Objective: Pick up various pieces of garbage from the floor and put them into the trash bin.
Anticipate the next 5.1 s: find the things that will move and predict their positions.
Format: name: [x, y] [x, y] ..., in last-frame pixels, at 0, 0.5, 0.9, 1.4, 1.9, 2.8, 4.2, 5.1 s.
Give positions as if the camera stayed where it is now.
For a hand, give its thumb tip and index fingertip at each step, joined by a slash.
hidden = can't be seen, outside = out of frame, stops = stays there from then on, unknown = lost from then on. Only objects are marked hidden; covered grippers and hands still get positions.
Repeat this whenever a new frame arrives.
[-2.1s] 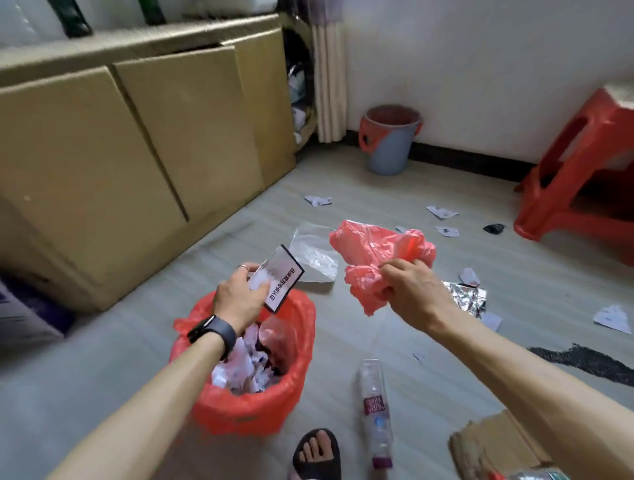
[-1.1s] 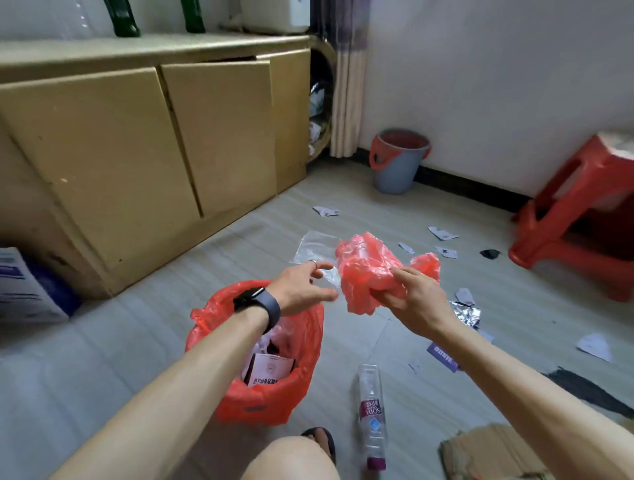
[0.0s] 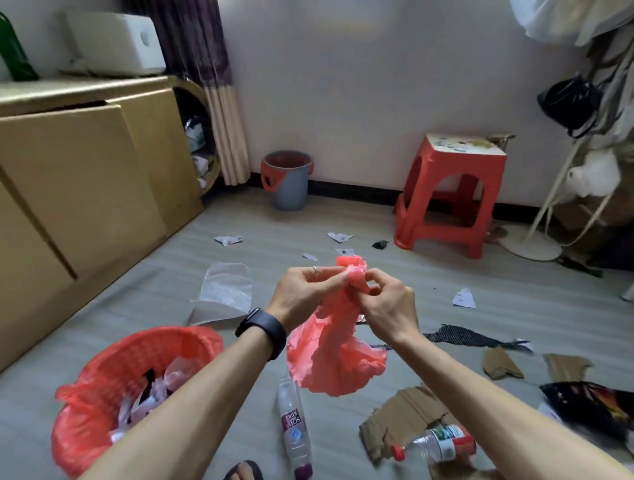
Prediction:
pink plastic mailer bag: [335, 336] [325, 337] [322, 343] [316, 360] [307, 346] [304, 334] [335, 338] [320, 320]
left hand: [354, 278]/[349, 276] [333, 289]/[332, 267] [330, 294]/[326, 283] [331, 289]/[329, 284] [319, 296]/[317, 285] [322, 301]/[316, 284] [322, 279]/[320, 284] [313, 307]/[320, 283]
right hand: [348, 281]/[351, 281] [338, 284]/[342, 271] [328, 286]/[321, 290] [349, 302]/[330, 287] [326, 296]/[321, 283] [325, 292]/[321, 291] [347, 306]/[332, 297] [316, 303]/[323, 297]

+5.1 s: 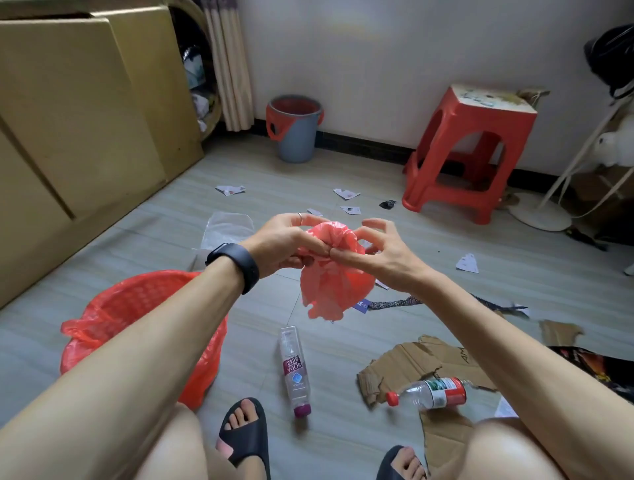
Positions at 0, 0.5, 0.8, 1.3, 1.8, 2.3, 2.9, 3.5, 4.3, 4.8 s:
pink plastic mailer bag: [335, 271] [321, 285] [319, 286] [328, 279] [312, 272] [318, 245] [289, 244] [168, 325] [170, 363] [153, 356]
left hand: [327, 258]/[337, 233] [321, 259]/[318, 239] [323, 248]/[327, 235] [325, 256]/[329, 236] [308, 264]/[314, 235] [313, 226]/[315, 237] [296, 227]/[293, 229] [172, 320]/[145, 308] [163, 367]/[163, 343] [182, 316]/[188, 300]
right hand: [333, 252]/[339, 247] [335, 243]/[323, 240] [340, 255]/[334, 240] [349, 257]/[335, 234] [334, 254]/[327, 239] [343, 242]/[338, 224] [323, 260]/[292, 239] [219, 310]/[219, 277] [206, 325]/[208, 294] [225, 322]/[226, 285]

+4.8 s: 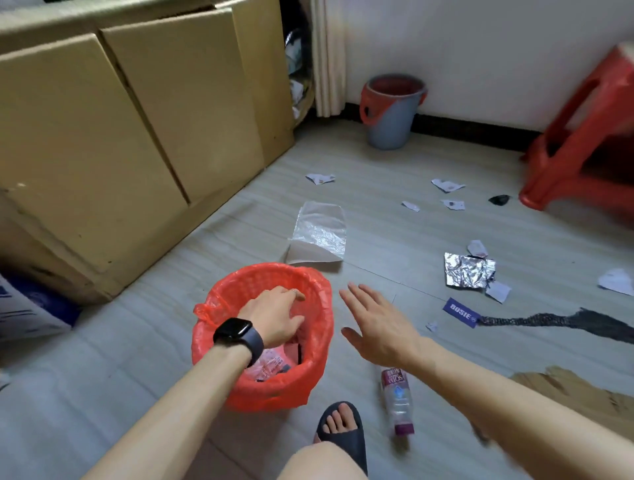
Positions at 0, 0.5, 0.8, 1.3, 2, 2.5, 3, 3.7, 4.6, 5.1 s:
purple BOSIE tag: [462, 313] [462, 313] [462, 313] [462, 313] [466, 314] [445, 344] [432, 290] [278, 342] hidden hidden
long black bubble-wrap strip: [589, 322] [589, 322] [589, 322] [588, 318] [583, 334] [558, 352] [484, 318] [390, 343] [374, 346] [461, 301]
small white square paper: [497, 291] [497, 291] [497, 291] [497, 291] [499, 289] [484, 332] [479, 300] [351, 282] hidden hidden
tiny white paper scrap: [433, 327] [433, 327] [433, 327] hidden hidden hidden [419, 291] hidden hidden hidden
left hand: [302, 315]/[305, 297] [434, 305]/[438, 290] [435, 325]/[442, 316] [435, 325]/[439, 325] [459, 310]/[457, 307] [438, 344]/[429, 336] [428, 294]/[418, 287] [283, 320]/[264, 315] [323, 303]/[319, 292] [482, 196]/[468, 193]
right hand: [343, 326]/[343, 286] [528, 301]/[532, 277] [510, 349]/[514, 332] [512, 325]/[510, 327] [502, 298]/[507, 289] [488, 346]/[487, 343] [487, 311]/[489, 314] [379, 284]/[371, 288] [355, 285]/[347, 282] [482, 236]/[477, 236]

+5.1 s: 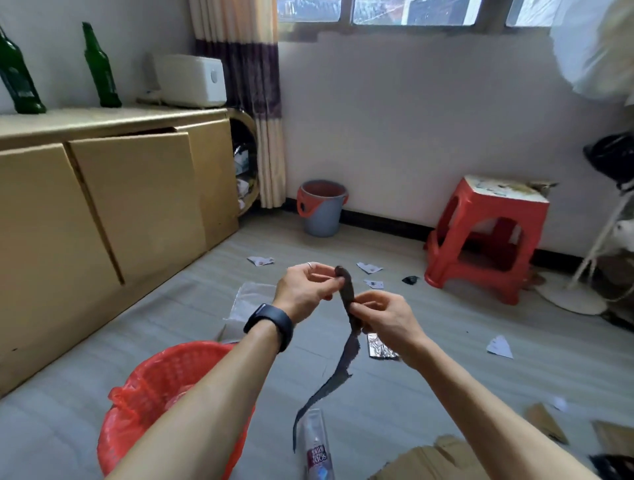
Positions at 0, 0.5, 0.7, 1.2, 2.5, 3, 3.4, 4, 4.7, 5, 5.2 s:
long black bubble-wrap strip: [345, 361] [392, 396] [382, 411] [384, 403] [365, 402] [354, 394] [343, 373] [354, 331] [220, 357] [218, 435] [222, 429]
left hand: [345, 281]/[338, 278] [371, 312]/[375, 306] [380, 310]/[384, 312] [378, 312]/[370, 311] [375, 312]/[371, 318] [359, 319]/[365, 308] [363, 353]/[358, 344] [349, 309]/[363, 313] [208, 364]/[224, 348] [214, 428]/[225, 424] [229, 430]/[228, 413]
right hand: [351, 308]/[349, 308] [385, 327]/[379, 318] [392, 320]/[384, 311] [383, 314]/[386, 302] [377, 317]/[369, 308] [367, 309]/[367, 305] [380, 309]/[385, 298] [357, 321]/[367, 308] [284, 378]/[286, 367] [235, 398]/[251, 363] [236, 404]/[247, 365]

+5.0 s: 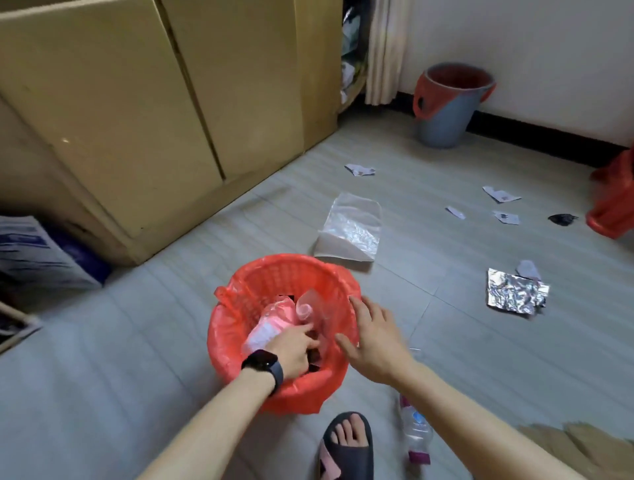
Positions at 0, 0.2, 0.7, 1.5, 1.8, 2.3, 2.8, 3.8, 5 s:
silver foil wrapper: [517, 292] [517, 292] [517, 292] [517, 292] [517, 292] [487, 298] [486, 298] [297, 236] [614, 350]
crumpled printed paper scrap: [528, 269] [528, 269] [528, 269] [528, 269] [528, 269] [528, 268] [522, 299] [305, 324] hidden
left hand: [310, 348]/[320, 345] [323, 349]/[321, 330] [321, 318]/[339, 314] [487, 305]/[499, 299] [486, 307]/[493, 291] [475, 314]/[485, 298] [475, 308]/[483, 299] [265, 248]/[292, 241] [614, 315]/[595, 269]
right hand: [337, 331]/[356, 294] [336, 334]/[350, 294] [358, 321]/[368, 285] [541, 347]/[551, 334] [530, 308]/[540, 297] [523, 279]/[521, 283] [526, 310]/[519, 303] [325, 333]/[308, 318] outside

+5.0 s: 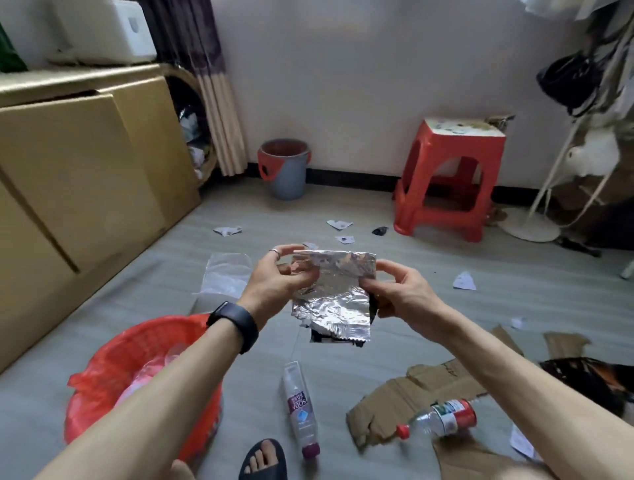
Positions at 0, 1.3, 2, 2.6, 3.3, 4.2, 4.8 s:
silver foil wrapper: [334, 295] [329, 277] [289, 291] hidden hidden hidden hidden
left hand: [321, 275]/[311, 254] [306, 285]/[304, 264] [268, 294]/[271, 283] [142, 388]/[151, 383] [188, 384]/[181, 368] [472, 329]/[477, 316] [529, 416]/[535, 406]
right hand: [359, 282]/[354, 270] [358, 284]/[356, 264] [314, 299]/[309, 286] [207, 368]/[220, 342] [209, 377]/[224, 348] [593, 358]/[590, 333] outside/[592, 474]

